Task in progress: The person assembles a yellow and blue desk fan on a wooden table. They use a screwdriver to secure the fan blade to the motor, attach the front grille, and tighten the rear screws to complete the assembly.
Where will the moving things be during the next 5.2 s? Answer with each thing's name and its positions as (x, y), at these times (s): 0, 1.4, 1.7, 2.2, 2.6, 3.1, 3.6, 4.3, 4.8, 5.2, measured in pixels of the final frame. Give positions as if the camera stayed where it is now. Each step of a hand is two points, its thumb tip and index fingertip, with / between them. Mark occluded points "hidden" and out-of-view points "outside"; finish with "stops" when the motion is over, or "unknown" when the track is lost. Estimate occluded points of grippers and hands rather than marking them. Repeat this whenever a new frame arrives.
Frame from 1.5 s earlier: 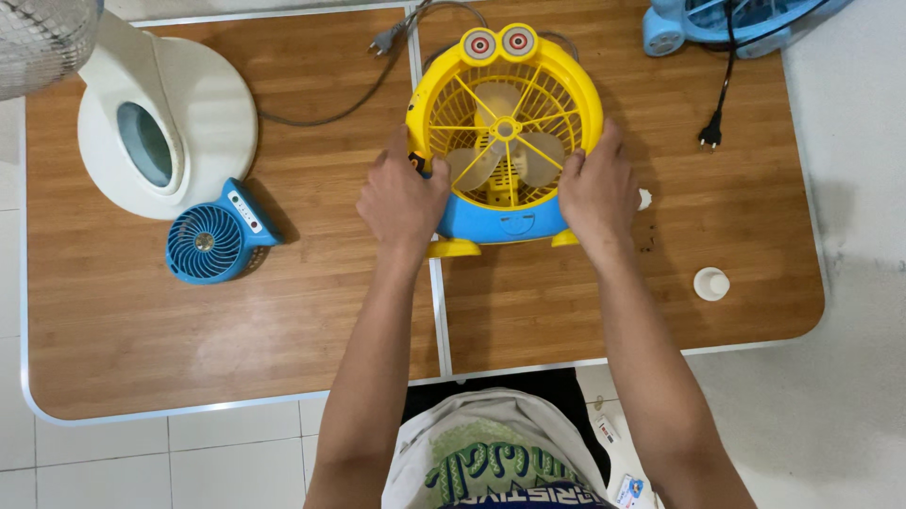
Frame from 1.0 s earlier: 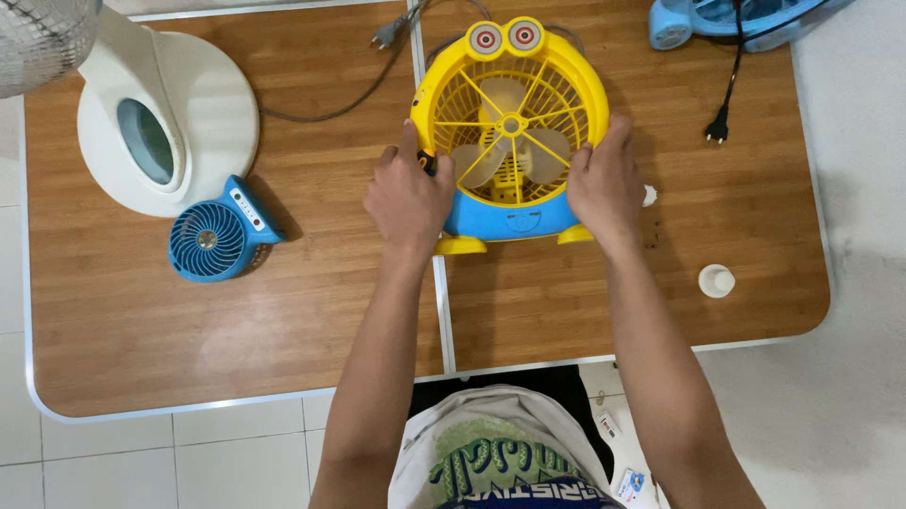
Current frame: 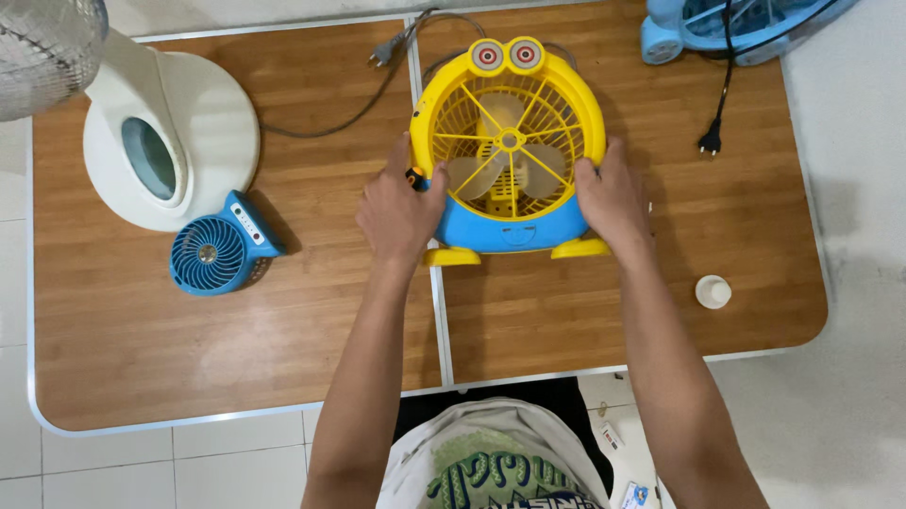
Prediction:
orange and black screwdriver: (416, 180) (419, 139) (419, 139) (420, 140) (421, 138) (424, 134) (438, 108) (418, 137) (417, 177) (415, 182)
left hand: (441, 169)/(403, 138) (438, 132)/(420, 116) (437, 134)/(419, 118) (439, 133)/(421, 118) (438, 134)/(416, 113) (441, 129)/(422, 112) (463, 98)/(445, 75) (449, 133)/(413, 106) (442, 169)/(408, 124) (441, 171)/(404, 128)
right hand: (586, 163)/(602, 145) (579, 107)/(588, 91) (576, 105)/(585, 83) (583, 111)/(589, 90) (582, 112)/(590, 89) (585, 116)/(585, 102) (550, 82)/(546, 52) (568, 118)/(584, 91) (584, 164)/(599, 143) (578, 167)/(598, 144)

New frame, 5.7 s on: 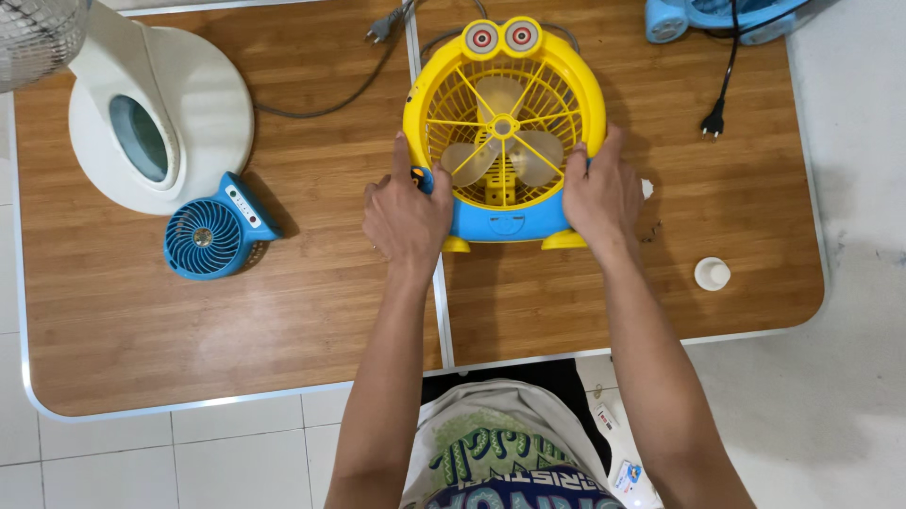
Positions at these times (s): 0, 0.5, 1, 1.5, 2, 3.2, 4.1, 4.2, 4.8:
yellow and blue desk fan: (504, 137) (514, 144) (517, 138) (534, 150) (498, 139) (515, 144) (457, 145) (456, 143) (464, 126)
orange and black screwdriver: (419, 178) (417, 173) (404, 165) (474, 147) (552, 136) (428, 107) (364, 163) (367, 165) (381, 153)
left hand: (438, 167)/(397, 135) (446, 155)/(414, 155) (438, 154)/(428, 162) (503, 139)/(475, 121) (587, 150)/(535, 120) (491, 120)/(482, 76) (385, 155)/(388, 140) (385, 153)/(383, 141) (393, 145)/(379, 132)
right hand: (579, 147)/(601, 127) (592, 131)/(586, 139) (597, 131)/(603, 132) (570, 142)/(604, 134) (599, 142)/(574, 125) (602, 151)/(553, 151) (548, 140)/(548, 111) (553, 150)/(551, 122) (537, 169)/(551, 131)

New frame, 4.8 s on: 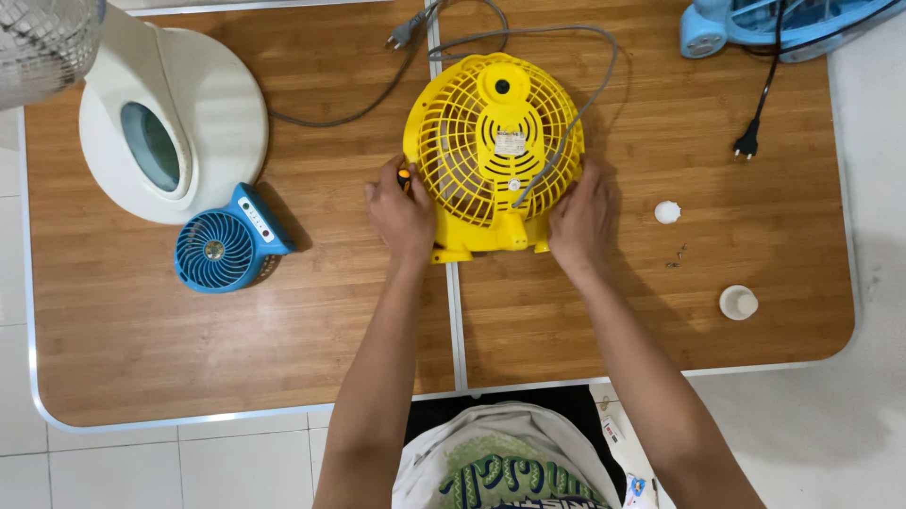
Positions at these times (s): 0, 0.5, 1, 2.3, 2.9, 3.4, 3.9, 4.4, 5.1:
yellow and blue desk fan: (493, 153) (498, 143) (500, 139) (524, 134) stops
orange and black screwdriver: (403, 178) (410, 168) hidden (656, 237) (659, 256) (648, 244) (644, 241) (622, 198) (624, 186)
small dark screw: (682, 249) (682, 249) (682, 249) (682, 249) (682, 249) (692, 247) (657, 227) (621, 205) hidden
left hand: (416, 170)/(401, 155) (419, 157)/(406, 147) (450, 198)/(424, 170) (645, 250)/(654, 221) (631, 263)/(658, 247) (626, 255)/(647, 233) (625, 256)/(647, 231) (625, 216)/(629, 186) (634, 198)/(631, 172)
right hand: (567, 198)/(585, 159) (572, 184)/(588, 144) (565, 194)/(585, 162) (729, 253)/(721, 239) (702, 239)/(702, 234) (706, 242)/(702, 238) (699, 238)/(708, 233) (627, 210)/(625, 202) (603, 219)/(602, 205)

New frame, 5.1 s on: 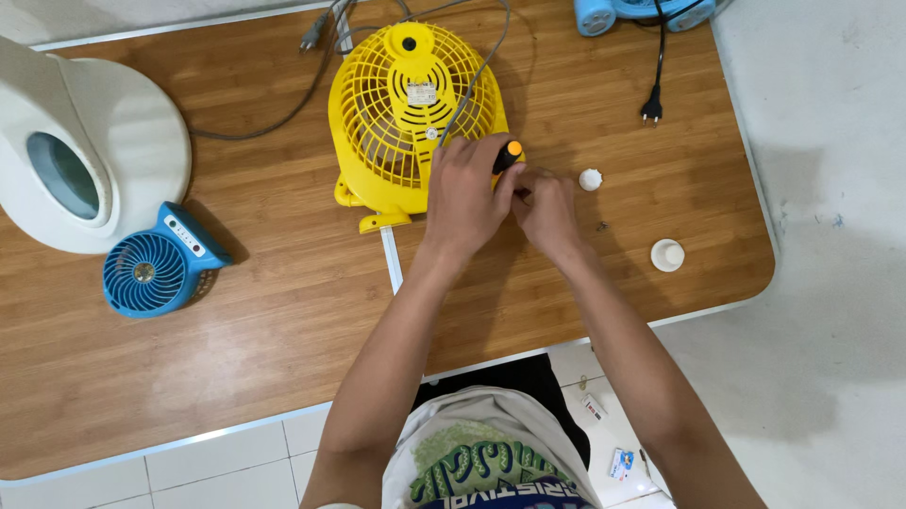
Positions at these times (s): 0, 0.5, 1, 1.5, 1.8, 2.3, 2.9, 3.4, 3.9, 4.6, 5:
orange and black screwdriver: (507, 157) (514, 154) (515, 171) (517, 176) (519, 173) (527, 173) (518, 179) (525, 180) (526, 178) (527, 185) (524, 178)
left hand: (519, 168)/(510, 142) (528, 168)/(517, 140) (521, 181)/(522, 152) (521, 190)/(522, 163) (535, 181)/(531, 156) (536, 182)/(532, 163) (540, 190)/(519, 167) (531, 191)/(540, 173) (545, 190)/(525, 165) (527, 196)/(546, 179) (538, 189)/(524, 174)

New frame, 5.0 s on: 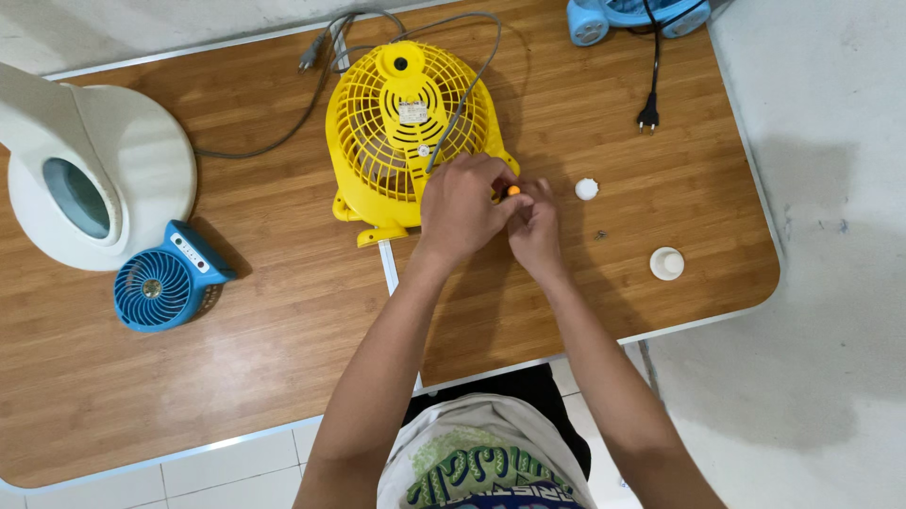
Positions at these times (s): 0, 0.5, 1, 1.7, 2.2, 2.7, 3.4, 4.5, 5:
left hand: (522, 202)/(509, 187) (493, 210)/(522, 211) (523, 203)/(510, 189) (518, 204)/(522, 183) (514, 203)/(509, 193) (511, 206)/(519, 181) (514, 207)/(512, 191) (513, 204)/(508, 195) (519, 206)/(508, 185)

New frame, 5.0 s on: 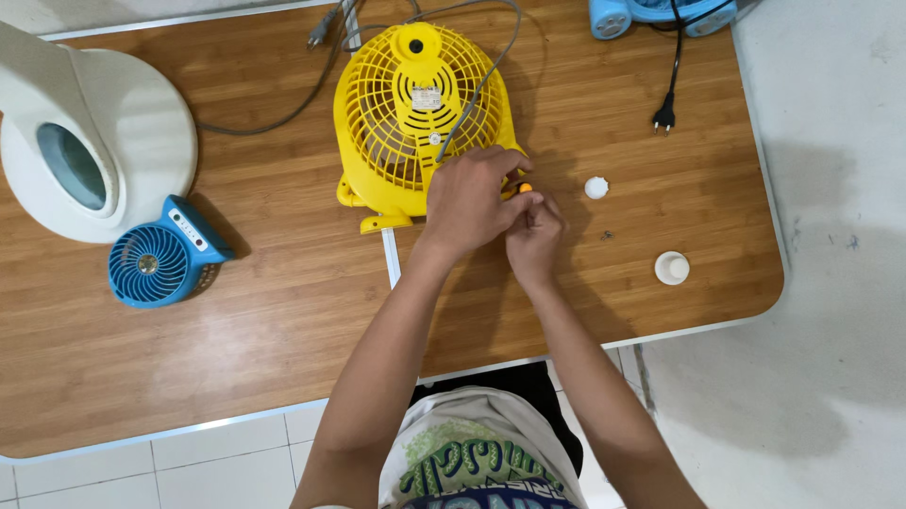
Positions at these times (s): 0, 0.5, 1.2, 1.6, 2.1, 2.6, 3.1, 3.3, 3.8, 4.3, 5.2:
orange and black screwdriver: (524, 188) (524, 185) (524, 187) (526, 188) (528, 189) (526, 188) (523, 186) (524, 186) (525, 192) (526, 192) (556, 184)
left hand: (535, 198)/(524, 177) (538, 198)/(521, 185) (528, 198)/(523, 182) (533, 201)/(530, 183) (532, 199)/(533, 187) (526, 198)/(533, 184) (531, 197)/(520, 183) (534, 197)/(518, 187) (526, 200)/(527, 187) (521, 200)/(532, 187) (555, 178)/(553, 144)
right hand: (522, 201)/(513, 197) (524, 201)/(510, 193) (518, 199)/(509, 196) (526, 200)/(515, 194) (524, 200)/(515, 192) (524, 200)/(515, 201) (521, 199)/(510, 191) (521, 203)/(510, 192) (519, 202)/(511, 194) (522, 202)/(513, 201) (612, 212)/(603, 199)

